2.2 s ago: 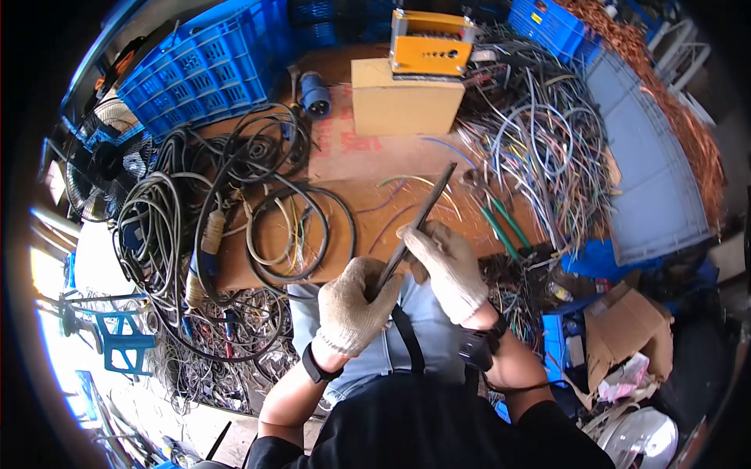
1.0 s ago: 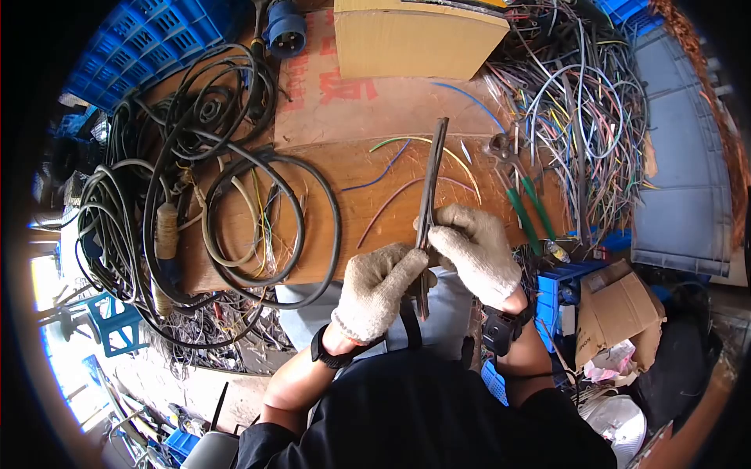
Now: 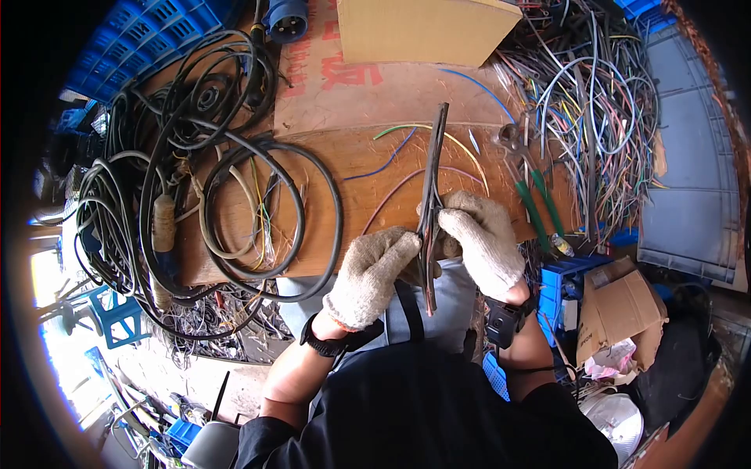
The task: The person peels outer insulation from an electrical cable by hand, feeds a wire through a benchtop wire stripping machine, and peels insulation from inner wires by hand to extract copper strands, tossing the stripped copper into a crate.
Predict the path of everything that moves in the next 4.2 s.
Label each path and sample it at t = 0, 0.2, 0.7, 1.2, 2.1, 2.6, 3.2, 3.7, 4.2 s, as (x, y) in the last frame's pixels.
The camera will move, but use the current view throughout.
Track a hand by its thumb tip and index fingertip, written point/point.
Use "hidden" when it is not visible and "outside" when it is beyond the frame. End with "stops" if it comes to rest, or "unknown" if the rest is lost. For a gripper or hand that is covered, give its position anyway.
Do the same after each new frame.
black cable sheath: (431, 209) (430, 209) (434, 210) (437, 207) (431, 214) (424, 227) (420, 222) (425, 224) (423, 234)
left hand: (412, 237)/(431, 255) (411, 235)/(429, 256) (426, 249)/(428, 267) (415, 243)/(430, 262) (434, 247)/(427, 224) (420, 239)/(428, 226) (425, 243)/(425, 226) (431, 245)/(430, 226) (414, 242)/(425, 232)
right hand: (443, 216)/(424, 220) (443, 216)/(424, 219) (436, 206)/(426, 211) (447, 197)/(429, 207) (439, 222)/(435, 236) (433, 226)/(434, 244) (430, 230)/(431, 239) (424, 230)/(430, 233) (432, 223)/(432, 230)

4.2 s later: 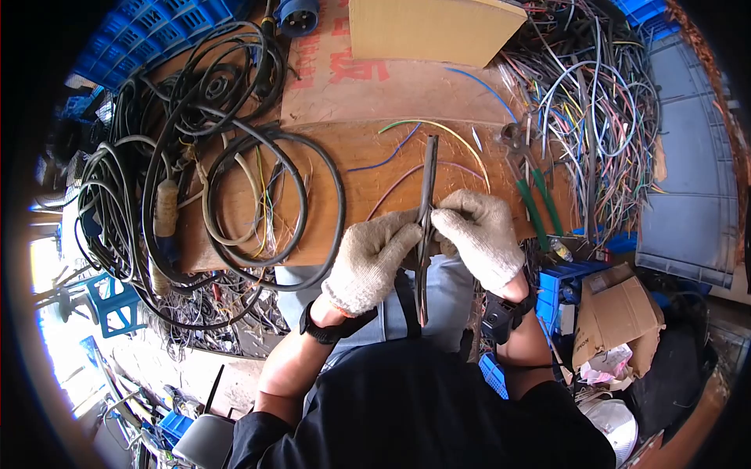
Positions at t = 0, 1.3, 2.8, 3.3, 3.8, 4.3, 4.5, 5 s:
left hand: (416, 233)/(426, 224) (420, 232)/(431, 233) (412, 231)/(426, 221) (411, 229)/(429, 220) (411, 231)/(427, 225) (399, 223)/(424, 225) (400, 225)/(425, 230) (415, 234)/(422, 252)

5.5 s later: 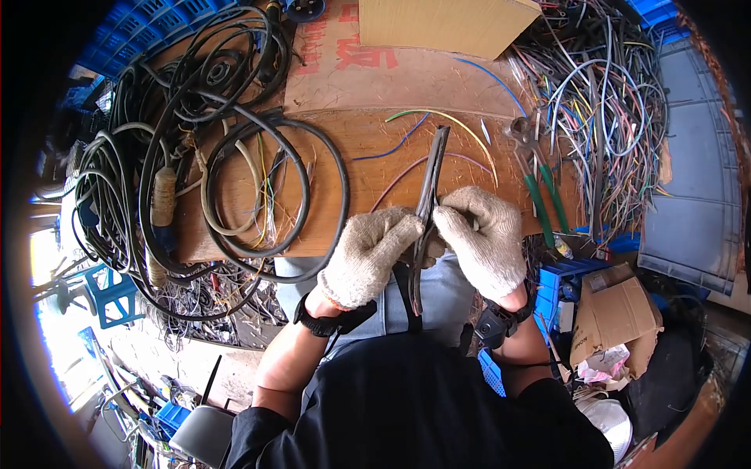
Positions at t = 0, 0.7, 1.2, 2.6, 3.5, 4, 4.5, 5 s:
black cable sheath: (425, 217) (423, 216) (431, 219) (422, 223) (427, 214) (401, 206) stops
left hand: (415, 221)/(429, 242) (418, 225)/(428, 246) (424, 232)/(431, 255) (409, 224)/(414, 257) (424, 222)/(428, 249) (384, 190)/(407, 191) (405, 209)/(414, 192) (400, 207)/(404, 185)
right hand: (438, 215)/(438, 214) (429, 217)/(433, 216) (442, 199)/(439, 203) (447, 197)/(434, 208) (435, 198)/(435, 204) (432, 247)/(433, 245) (426, 248)/(425, 241) (430, 251)/(431, 250)

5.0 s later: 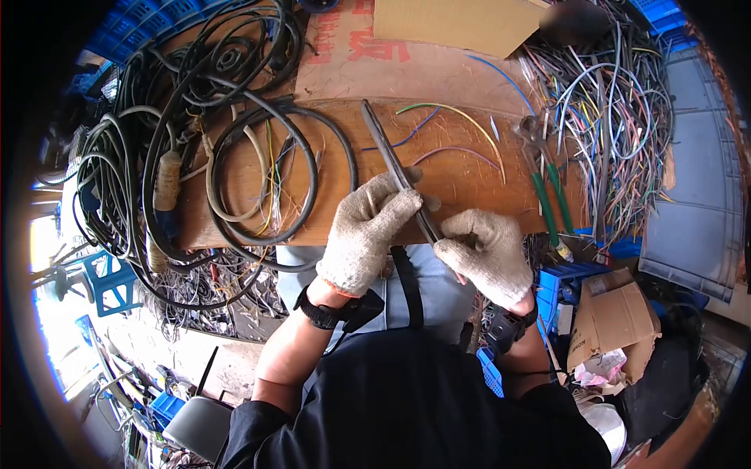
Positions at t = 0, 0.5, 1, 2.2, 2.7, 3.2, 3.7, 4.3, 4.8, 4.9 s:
black cable sheath: (408, 192) (408, 190) (408, 183) (411, 180) (409, 176) (420, 166) (424, 180) (426, 174) (418, 173) (416, 172)
left hand: (410, 197)/(414, 176) (421, 208)/(414, 173) (435, 221)/(416, 167) (425, 231)/(415, 169) (425, 227)/(415, 167) (441, 233)/(431, 179) (424, 237)/(424, 179) (424, 226)/(416, 170) (418, 224)/(411, 171) (419, 224)/(410, 170)
right hand: (438, 243)/(439, 242) (445, 234)/(437, 242) (441, 229)/(437, 229) (446, 223)/(439, 227) (440, 224)/(432, 229) (437, 207)/(446, 199) (441, 194)/(437, 203) (436, 209)/(437, 194) (440, 201)/(444, 189) (441, 202)/(442, 190)

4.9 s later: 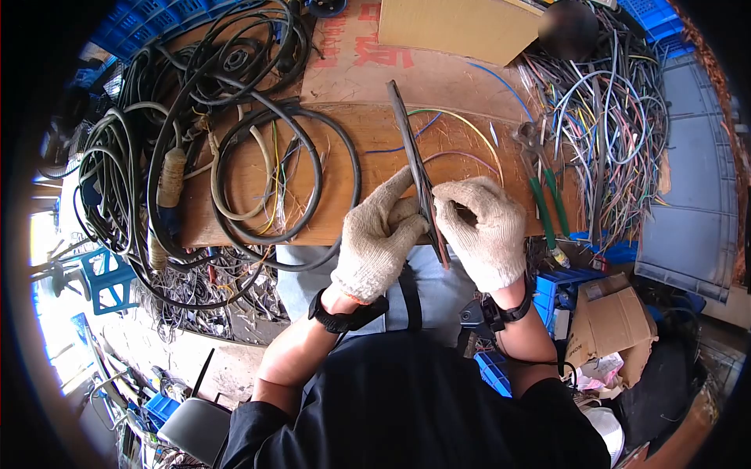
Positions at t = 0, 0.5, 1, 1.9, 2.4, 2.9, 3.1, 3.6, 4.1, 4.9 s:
black cable sheath: (419, 175) (420, 166) (428, 168) (422, 170) (415, 167) (421, 168) (420, 165) (434, 170) (328, 166) (457, 167)
bundle of colored inner wires: hidden hidden hidden (446, 203) (445, 198) (483, 173) (518, 152) (590, 152) (503, 134) (420, 138)
left hand: (421, 225)/(412, 173) (423, 226)/(406, 176) (428, 225)/(409, 175) (425, 220)/(411, 172) (427, 200)/(416, 167) (420, 198)/(415, 169) (418, 196)/(413, 169) (407, 212)/(410, 187) (326, 206)/(329, 174) (449, 212)/(452, 181)
right hand: (442, 203)/(444, 191) (431, 225)/(439, 207) (435, 218)/(448, 202) (443, 202)/(442, 203) (439, 204)/(440, 205) (484, 181)/(481, 185) (526, 166)/(524, 172) (609, 171)/(599, 170) (516, 159)/(517, 157) (445, 200)/(443, 194)

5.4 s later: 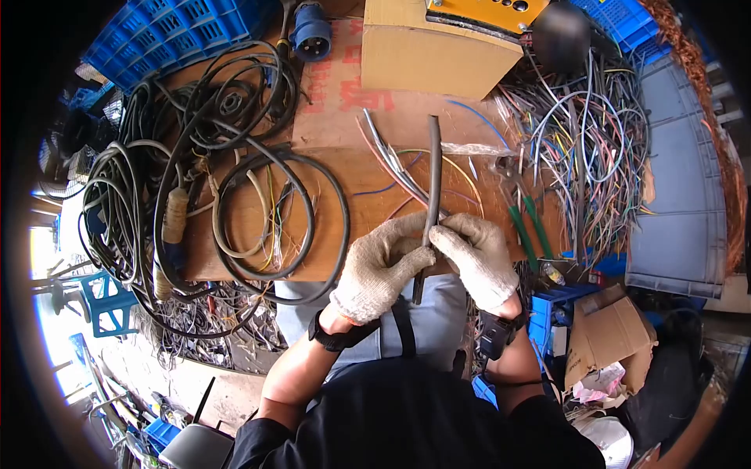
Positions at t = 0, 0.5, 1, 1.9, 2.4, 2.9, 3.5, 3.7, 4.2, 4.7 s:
black cable sheath: (433, 209) (427, 218) (427, 220) (470, 218) (606, 202) (600, 155) (580, 133) stops
left hand: (434, 254)/(429, 220) (413, 253)/(419, 220) (403, 248)/(415, 217) (404, 261)/(402, 216) (412, 255)/(410, 230) (412, 260)/(412, 237) (414, 268)/(416, 243) (417, 271)/(418, 243) (410, 275)/(414, 245) (413, 263)/(416, 244)
right hand: (435, 234)/(429, 236) (436, 233)/(429, 243) (436, 234)/(430, 247) (477, 228)/(471, 238) (616, 212)/(610, 213) (613, 164)/(610, 177) (485, 237)/(486, 242) (519, 231)/(521, 231) (512, 213)/(534, 194) (540, 214)/(558, 193)

